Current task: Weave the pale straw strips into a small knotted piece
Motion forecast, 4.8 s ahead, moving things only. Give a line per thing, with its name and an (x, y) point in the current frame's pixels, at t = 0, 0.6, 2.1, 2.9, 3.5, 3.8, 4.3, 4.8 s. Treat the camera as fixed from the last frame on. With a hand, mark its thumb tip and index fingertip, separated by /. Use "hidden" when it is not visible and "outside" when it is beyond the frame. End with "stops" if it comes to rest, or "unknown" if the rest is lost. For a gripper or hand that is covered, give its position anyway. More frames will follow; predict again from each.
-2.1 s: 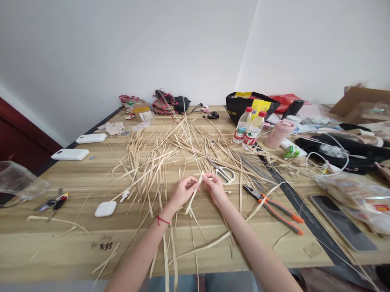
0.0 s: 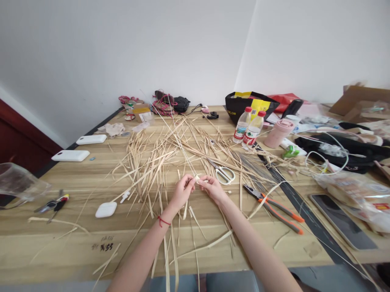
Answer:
knotted pale straw piece with long ends: (196, 178) (193, 183) (198, 179) (195, 180) (193, 185) (193, 186) (194, 187) (199, 177)
left hand: (196, 181)/(196, 184) (192, 179)/(192, 177) (195, 182)/(197, 185) (194, 182)/(192, 179) (192, 180)/(180, 176) (189, 177)/(181, 174) (185, 174)/(188, 177) (186, 175)/(176, 162)
right hand: (200, 182)/(200, 182) (198, 187)/(196, 186) (200, 181)/(200, 181) (196, 185)/(195, 183) (194, 188)/(194, 188) (194, 188)/(195, 188) (195, 190)/(195, 189) (200, 180)/(200, 180)

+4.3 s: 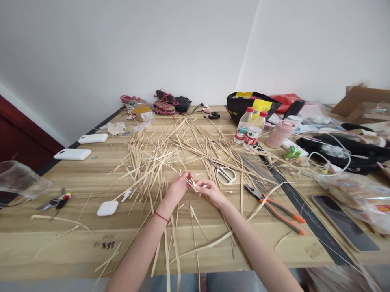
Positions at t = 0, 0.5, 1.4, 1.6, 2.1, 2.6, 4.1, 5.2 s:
knotted pale straw piece with long ends: (196, 187) (200, 177) (195, 179) (195, 180) (195, 179) (193, 181) (193, 188) (197, 185)
left hand: (187, 174)/(189, 177) (187, 174)/(178, 162) (190, 178)/(186, 176) (190, 177)/(183, 175) (190, 177)/(184, 168) (189, 178)/(188, 176) (193, 187)/(186, 184) (194, 183)/(189, 183)
right hand: (196, 190)/(196, 189) (201, 180)/(201, 180) (197, 184)/(197, 183) (197, 184)/(196, 181) (197, 185)/(195, 178) (195, 188)/(192, 180) (195, 191)/(192, 186) (197, 185)/(197, 184)

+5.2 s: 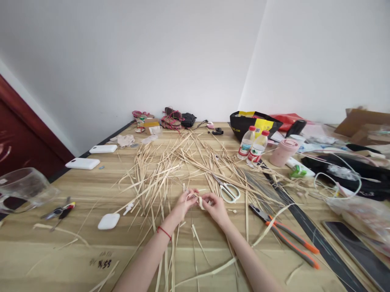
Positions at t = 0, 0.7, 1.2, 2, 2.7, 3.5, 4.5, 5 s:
right hand: (201, 202)/(201, 201) (202, 201)/(204, 201) (200, 203)/(199, 199) (202, 201)/(203, 201) (204, 201)/(203, 201) (206, 199)/(206, 202) (231, 184)/(219, 187) (207, 199)/(204, 196)

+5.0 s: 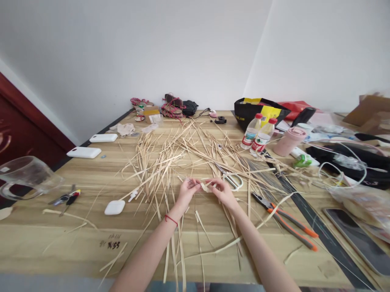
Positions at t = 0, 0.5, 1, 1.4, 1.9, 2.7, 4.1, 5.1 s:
knotted pale straw piece with long ends: (204, 187) (205, 186) (205, 185) (206, 185) (204, 185) (207, 181) stops
left hand: (201, 186)/(195, 184) (200, 184)/(194, 183) (200, 183)/(194, 183) (201, 183)/(196, 184) (200, 183)/(196, 186) (201, 188)/(199, 192) (205, 193)/(204, 197) (198, 182)/(193, 183)
right hand: (210, 187)/(206, 184) (210, 185)/(209, 185) (210, 185)/(210, 183) (211, 184)/(210, 184) (207, 188)/(207, 188) (213, 188)/(210, 185) (214, 187)/(212, 185) (217, 181)/(217, 182)

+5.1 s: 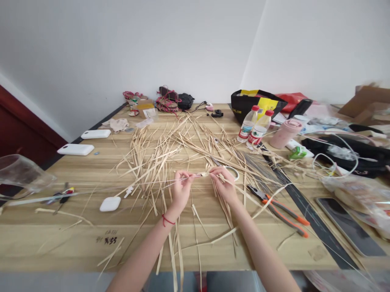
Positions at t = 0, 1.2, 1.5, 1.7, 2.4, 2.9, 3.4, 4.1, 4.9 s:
knotted pale straw piece with long ends: (204, 174) (206, 182) (206, 182) (207, 181) (201, 183) (203, 183) (204, 182) (200, 182) (201, 178)
left hand: (193, 176)/(188, 178) (202, 182)/(199, 178) (203, 184)/(201, 181) (203, 183)/(200, 181) (196, 179)/(193, 169) (202, 185)/(196, 175) (202, 184)/(194, 178) (197, 178)/(192, 178) (198, 176)/(193, 175)
right hand: (213, 175)/(212, 176) (209, 177)/(209, 178) (209, 176)/(209, 178) (211, 175)/(211, 176) (205, 180)/(205, 180) (206, 180)/(206, 181) (208, 178)/(208, 180) (203, 180)/(204, 181) (206, 177)/(206, 179)

